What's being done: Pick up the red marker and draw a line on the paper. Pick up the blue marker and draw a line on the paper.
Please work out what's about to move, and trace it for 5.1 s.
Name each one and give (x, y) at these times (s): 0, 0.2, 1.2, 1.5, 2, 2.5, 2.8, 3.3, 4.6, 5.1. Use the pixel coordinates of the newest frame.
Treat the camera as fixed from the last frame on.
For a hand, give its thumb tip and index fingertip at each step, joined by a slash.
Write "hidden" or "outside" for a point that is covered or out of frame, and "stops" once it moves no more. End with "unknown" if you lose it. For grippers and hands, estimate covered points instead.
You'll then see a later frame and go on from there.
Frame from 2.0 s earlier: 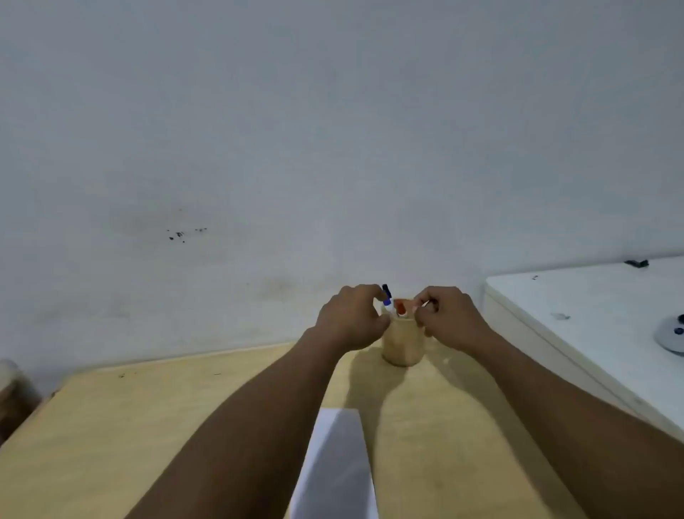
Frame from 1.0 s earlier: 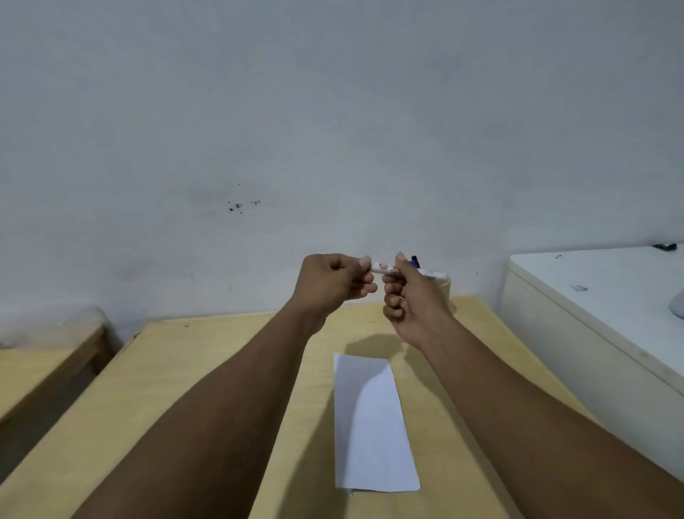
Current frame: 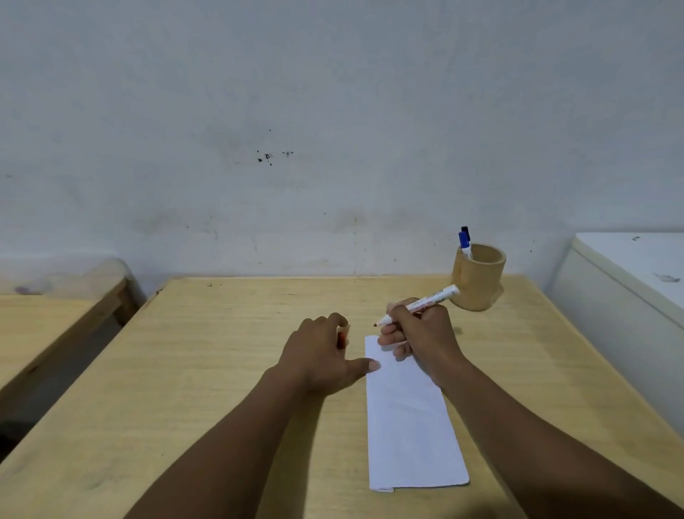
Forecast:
red marker: (421, 305) (407, 314) (470, 256) (491, 229) (491, 237) (474, 239) (485, 252) stops
blue marker: (465, 244) (465, 244) (465, 244) (465, 244) (465, 244) (465, 244) (465, 244) (471, 238) (429, 289) (413, 315)
left hand: (379, 362)/(347, 327) (379, 363)/(348, 333) (357, 272)/(355, 278) (422, 226)/(423, 233) (449, 232)/(446, 240) (451, 219)/(442, 228) (493, 236)/(477, 236) (474, 229)/(462, 233) (345, 343)/(344, 348) (378, 360)/(349, 327)
right hand: (391, 309)/(387, 317) (381, 326)/(379, 329) (434, 252)/(437, 261) (454, 217)/(453, 230) (458, 223)/(457, 237) (536, 222)/(517, 253) (531, 235)/(523, 254) (509, 250)/(502, 269) (391, 298)/(398, 303) (380, 326)/(385, 329)

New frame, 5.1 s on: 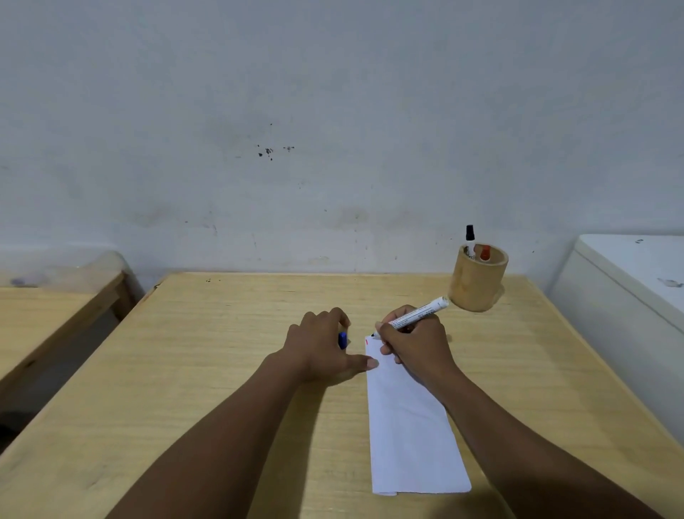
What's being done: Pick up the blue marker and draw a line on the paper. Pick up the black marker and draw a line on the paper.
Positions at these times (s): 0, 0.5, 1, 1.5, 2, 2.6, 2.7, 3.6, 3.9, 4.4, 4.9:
blue marker: (414, 316) (408, 319) (462, 281) (487, 246) (487, 238) (475, 245) (475, 251) stops
black marker: (470, 241) (470, 241) (470, 241) (470, 241) (470, 241) (470, 241) (470, 241) (454, 213) (401, 236) (425, 307) (416, 321)
left hand: (378, 360)/(348, 325) (378, 361)/(347, 325) (348, 318)/(342, 322) (426, 246)/(427, 247) (437, 238)/(440, 243) (478, 221)/(476, 225) (463, 212)/(465, 213) (433, 181)/(423, 195) (351, 218)/(348, 243) (351, 345)/(344, 344) (380, 360)/(349, 333)
right hand: (380, 326)/(384, 328) (376, 336)/(380, 337) (423, 279)/(424, 281) (463, 237)/(455, 245) (467, 221)/(457, 250) (534, 226)/(523, 252) (532, 225)/(520, 250) (471, 196)/(421, 239) (401, 223)/(387, 236) (393, 316)/(393, 318) (385, 329)/(386, 334)

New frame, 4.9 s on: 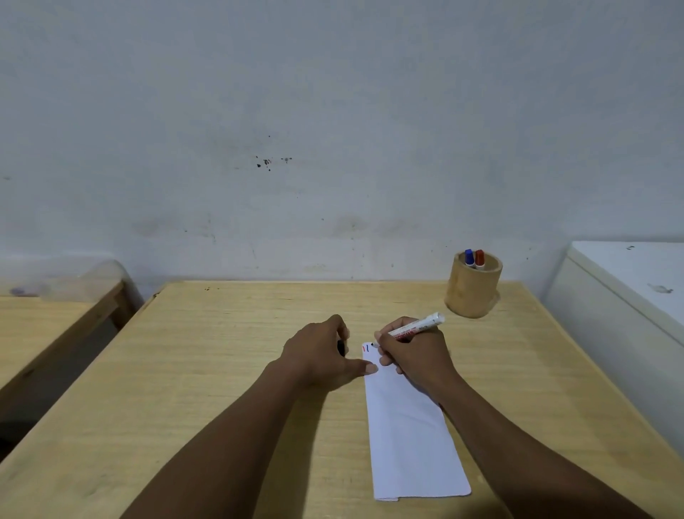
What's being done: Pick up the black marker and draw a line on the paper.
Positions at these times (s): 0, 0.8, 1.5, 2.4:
black marker: (411, 327) (452, 295) (483, 249) hidden
left hand: (376, 367)/(346, 340) (343, 336)/(340, 339) (436, 247)/(434, 255) (480, 237)/(469, 231)
right hand: (381, 337)/(382, 341) (412, 286)/(419, 296) (458, 242)/(453, 252) (510, 229)/(506, 254)

